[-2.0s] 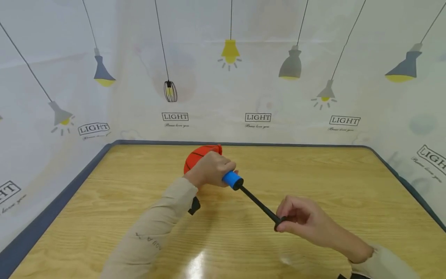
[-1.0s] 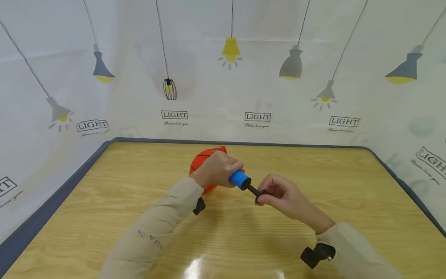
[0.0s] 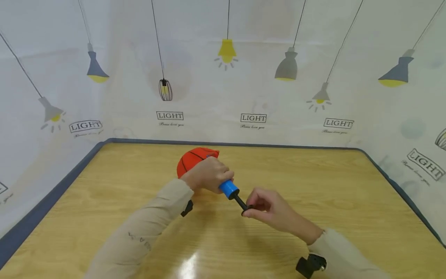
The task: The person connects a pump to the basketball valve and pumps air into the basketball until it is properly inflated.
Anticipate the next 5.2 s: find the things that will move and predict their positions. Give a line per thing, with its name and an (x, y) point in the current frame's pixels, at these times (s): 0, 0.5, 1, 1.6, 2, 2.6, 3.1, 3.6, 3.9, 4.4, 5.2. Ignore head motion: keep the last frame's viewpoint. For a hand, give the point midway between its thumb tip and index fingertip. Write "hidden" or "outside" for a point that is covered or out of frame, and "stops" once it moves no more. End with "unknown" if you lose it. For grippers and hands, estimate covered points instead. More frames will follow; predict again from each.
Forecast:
small orange basketball: (197, 167) (208, 173) (196, 169) (195, 166) (205, 167) (200, 165) (200, 166) (197, 165) (197, 162) (203, 165) (199, 169)
blue hand pump with black plunger: (228, 188) (231, 186) (223, 185) (219, 178) (231, 182) (232, 181) (228, 179) (229, 182) (227, 177) (230, 179) (222, 179)

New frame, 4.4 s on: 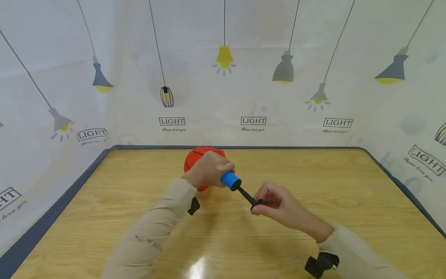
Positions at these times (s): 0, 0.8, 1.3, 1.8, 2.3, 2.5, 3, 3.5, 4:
small orange basketball: (204, 167) (201, 171) (200, 171) (197, 172) (194, 171) (197, 173) stops
blue hand pump with black plunger: (230, 180) (222, 179) (228, 181) (227, 181) (220, 181) (228, 186) (221, 180) (231, 189) (227, 186)
right hand: (256, 204) (261, 215) (243, 194) (252, 199) (261, 212) (252, 204) (264, 213) (249, 204) (248, 201)

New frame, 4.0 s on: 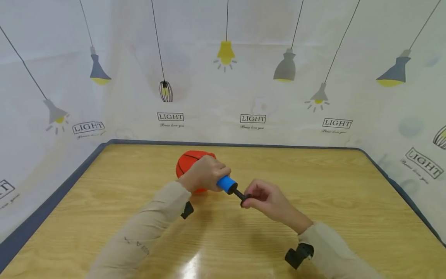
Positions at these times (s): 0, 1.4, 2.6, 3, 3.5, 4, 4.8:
small orange basketball: (196, 170) (186, 166) (189, 166) (201, 170) (188, 166) (190, 165) (185, 163)
blue hand pump with black plunger: (226, 184) (221, 178) (217, 178) (228, 186) (222, 181) (218, 178) (217, 177)
right hand: (246, 199) (250, 199) (254, 210) (244, 200) (254, 210) (254, 210) (258, 211)

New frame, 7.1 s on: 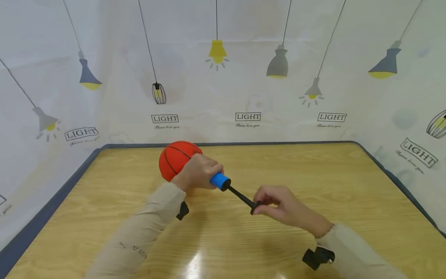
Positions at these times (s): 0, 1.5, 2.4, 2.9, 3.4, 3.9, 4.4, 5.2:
small orange basketball: (180, 163) (182, 169) (183, 166) (190, 165) (178, 159) (185, 163) (190, 166) (189, 163)
blue hand pump with black plunger: (220, 181) (219, 183) (221, 184) (220, 178) (211, 175) (218, 176) (221, 179) (220, 182)
right hand: (253, 207) (241, 198) (240, 199) (235, 191) (248, 206) (239, 194) (239, 191) (237, 195)

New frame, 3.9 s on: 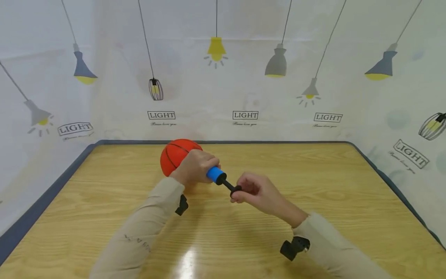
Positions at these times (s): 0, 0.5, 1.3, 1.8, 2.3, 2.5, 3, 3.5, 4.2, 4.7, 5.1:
small orange basketball: (182, 160) (188, 164) (187, 161) (182, 161) (174, 160) (181, 162) (175, 160) (177, 160) (183, 154) (181, 161) (173, 158)
blue hand pump with black plunger: (215, 174) (218, 178) (218, 180) (217, 178) (206, 177) (216, 181) (207, 175) (214, 180) (216, 180) (213, 179) (203, 172)
right hand: (236, 192) (236, 190) (234, 193) (239, 195) (245, 209) (237, 198) (245, 207) (231, 197) (233, 197) (232, 194) (244, 204)

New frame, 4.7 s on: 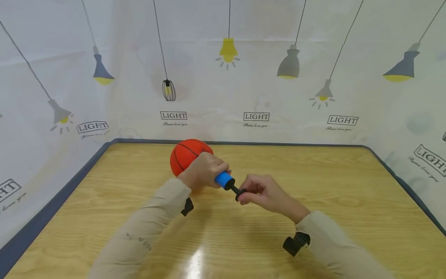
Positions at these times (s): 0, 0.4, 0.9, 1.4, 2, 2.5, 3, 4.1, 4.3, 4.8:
small orange basketball: (192, 161) (184, 157) (192, 155) (193, 159) (181, 153) (185, 159) (195, 158) (193, 156) (187, 158) (189, 157)
blue hand pump with black plunger: (224, 180) (214, 173) (227, 181) (228, 173) (222, 174) (222, 177) (229, 179) (220, 175) (225, 176) (220, 174)
right hand: (242, 195) (254, 206) (244, 198) (250, 191) (263, 206) (250, 201) (246, 191) (258, 210) (255, 205) (253, 205)

